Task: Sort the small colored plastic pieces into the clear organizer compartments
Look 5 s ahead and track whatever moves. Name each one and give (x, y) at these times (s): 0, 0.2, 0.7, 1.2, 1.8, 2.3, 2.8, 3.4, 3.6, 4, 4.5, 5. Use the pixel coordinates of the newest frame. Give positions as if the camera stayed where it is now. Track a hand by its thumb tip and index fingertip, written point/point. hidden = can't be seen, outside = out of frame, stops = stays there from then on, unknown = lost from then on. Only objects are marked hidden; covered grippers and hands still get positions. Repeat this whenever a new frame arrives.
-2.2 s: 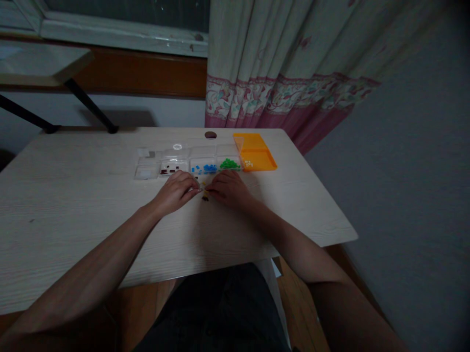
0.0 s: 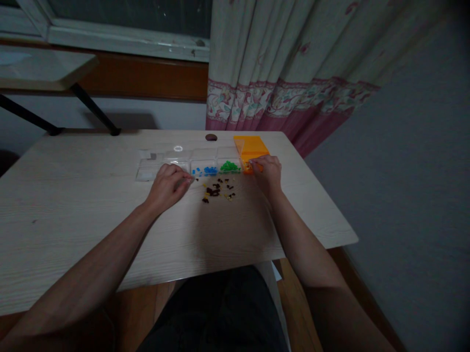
dark brown plastic piece: (204, 200) (204, 200) (204, 200) (202, 196) (189, 179) (188, 176) (179, 171) hidden hidden hidden hidden hidden
small yellow plastic piece: hidden hidden hidden (229, 198) (229, 198) (228, 193) (228, 186) (253, 165) (252, 164) hidden hidden hidden
left hand: (189, 182)/(192, 178) (198, 193)/(201, 189) (204, 204)/(206, 201) (202, 199)/(200, 197) (189, 178)/(184, 179) (187, 175)/(181, 178) (178, 170)/(174, 172) (172, 167)/(171, 167) (170, 166)/(171, 165) (170, 166)/(172, 164) (201, 199)/(203, 197) (203, 202)/(204, 201)
right hand: (252, 162)/(250, 162) (244, 165)/(241, 166) (231, 174)/(228, 175) (227, 182)/(225, 182) (225, 191)/(224, 191) (229, 195)/(227, 196) (227, 188)/(226, 189) (256, 163)/(253, 165) (255, 163)/(252, 165) (250, 163)/(248, 166) (233, 176)/(232, 178) (238, 176)/(236, 177)

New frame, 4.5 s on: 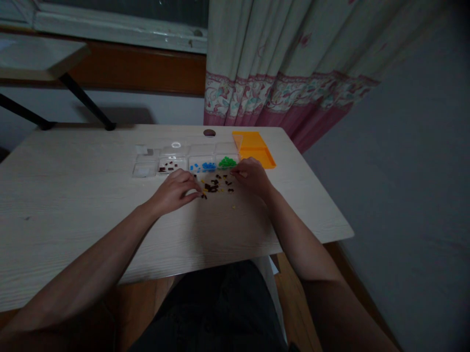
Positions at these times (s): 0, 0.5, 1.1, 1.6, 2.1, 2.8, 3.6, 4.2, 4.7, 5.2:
dark brown plastic piece: (203, 196) (202, 196) (180, 169) (175, 165) hidden hidden hidden hidden hidden hidden
dark brown plastic piece: (206, 198) (206, 198) (206, 198) (206, 198) (206, 198) (206, 198) (204, 199) (179, 169) (174, 165) (175, 165)
left hand: (200, 195)/(201, 192) (201, 197)/(202, 197) (181, 171)/(179, 171) (171, 166)/(172, 165) (182, 173)/(186, 169) (201, 198)/(205, 193) (203, 201)/(204, 201) (179, 168)/(176, 171) (173, 165)/(171, 167) (174, 164)/(170, 166)
right hand: (232, 172)/(231, 174) (237, 171)/(235, 173) (236, 171)/(235, 173) (256, 159)/(251, 160) (245, 163)/(241, 163) (223, 184)/(220, 184) (217, 189)/(214, 189) (225, 177)/(220, 177) (215, 181)/(214, 181) (214, 181)/(213, 182)

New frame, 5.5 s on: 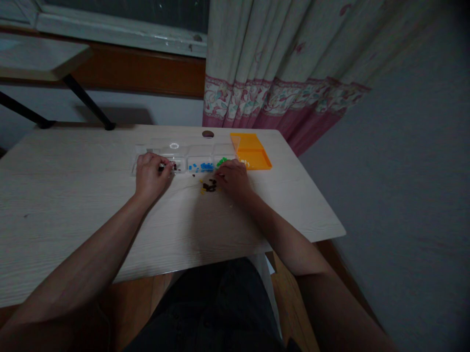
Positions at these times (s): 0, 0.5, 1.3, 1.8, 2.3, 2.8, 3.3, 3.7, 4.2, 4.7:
small yellow plastic piece: (217, 173) (247, 161) hidden hidden hidden hidden hidden hidden hidden hidden
small yellow plastic piece: hidden hidden hidden hidden (226, 190) (225, 190) (224, 186) (248, 160) (248, 158) hidden
left hand: (173, 163)/(169, 165) (168, 162)/(165, 163) (177, 169)/(179, 166) (189, 182)/(194, 178) (190, 183)/(195, 179) (191, 183)/(195, 179) (191, 183)/(195, 179) (191, 183)/(195, 179) (192, 184)/(196, 180) (195, 188)/(203, 181)
right hand: (216, 175)/(217, 175) (250, 159)/(248, 162) (240, 162)/(238, 162) (230, 191)/(227, 191) (228, 193)/(227, 194) (226, 192)/(224, 193) (226, 188)/(225, 190) (253, 158)/(249, 160) (251, 157)/(247, 158) (247, 158)/(244, 159)

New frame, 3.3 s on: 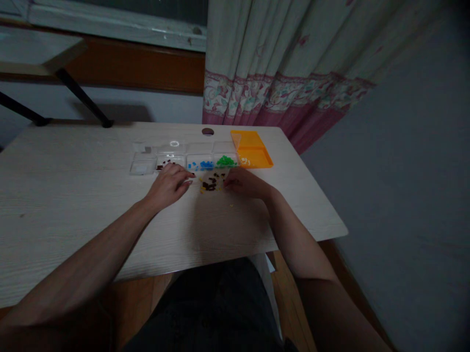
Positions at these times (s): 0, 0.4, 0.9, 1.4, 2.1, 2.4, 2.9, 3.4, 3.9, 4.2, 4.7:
dark brown plastic piece: (193, 175) (193, 175) (193, 175) (193, 175) (193, 175) (193, 175) (193, 175) (192, 180) (190, 176) (190, 175) (181, 168)
small yellow plastic piece: (231, 205) (231, 205) (231, 205) (231, 205) (231, 205) (231, 205) (231, 205) (231, 205) (229, 204) (230, 204) (251, 156)
small yellow plastic piece: (224, 185) (249, 158) (248, 156) hidden hidden hidden hidden hidden hidden hidden hidden
left hand: (190, 182)/(194, 178) (190, 182)/(194, 178) (191, 183)/(196, 179) (195, 187)/(202, 180) (196, 189)/(199, 185) (197, 191)/(200, 185) (192, 183)/(195, 177) (193, 183)/(192, 183) (191, 178)/(188, 178) (190, 177)/(187, 178) (181, 168)/(179, 170)
right hand: (226, 187)/(225, 189) (253, 156)/(250, 158) (251, 155)/(247, 157) (248, 156)/(245, 158) (248, 156)/(244, 157) (238, 163)/(236, 165) (226, 173)/(225, 174) (225, 174)/(223, 176) (234, 206)/(228, 205) (234, 202)/(230, 205) (254, 154)/(252, 155)

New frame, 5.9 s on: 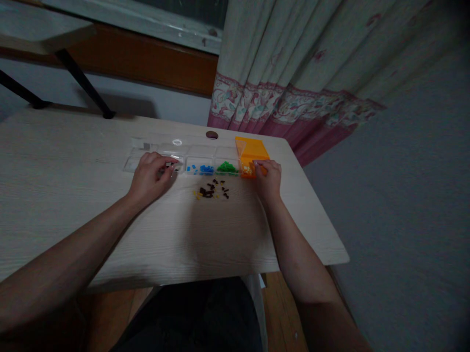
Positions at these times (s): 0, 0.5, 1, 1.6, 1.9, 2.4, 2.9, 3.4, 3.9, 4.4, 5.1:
dark brown plastic piece: hidden hidden hidden hidden (201, 191) (195, 192) (193, 192) (194, 193) (194, 193) (191, 189) (182, 171)
left hand: (173, 168)/(178, 163) (194, 198)/(204, 190) (194, 201)/(199, 196) (195, 200)/(195, 198) (196, 199)/(204, 190) (193, 194)/(196, 192) (195, 195)/(193, 192) (194, 194)/(195, 193) (193, 195)/(194, 193) (193, 192)/(190, 192) (180, 172)/(179, 175)
right hand: (257, 163)/(253, 162) (253, 163)/(251, 163) (253, 163)/(250, 164) (252, 162)/(249, 164) (249, 163)/(246, 164) (247, 164)/(245, 165) (247, 165)/(244, 165) (247, 164)/(244, 165) (247, 164)/(244, 165) (246, 165)/(243, 166) (219, 194)/(217, 194)

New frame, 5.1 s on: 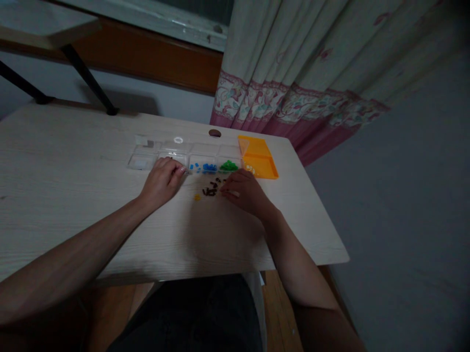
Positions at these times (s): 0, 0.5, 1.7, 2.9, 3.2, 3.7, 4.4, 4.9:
small yellow plastic piece: (220, 195) (218, 195) (221, 177) (256, 165) hidden hidden hidden hidden
left hand: (184, 169)/(183, 173) (182, 167)/(181, 171) (182, 167)/(181, 172) (177, 163)/(176, 167) (169, 156)/(165, 162) (168, 157)/(165, 161) (167, 157)/(165, 160) (197, 197)/(196, 193)
right hand: (221, 192)/(220, 192) (221, 195)/(220, 196) (222, 176)/(222, 178) (260, 163)/(256, 165) (257, 163)/(254, 165) (254, 163)/(251, 166) stops

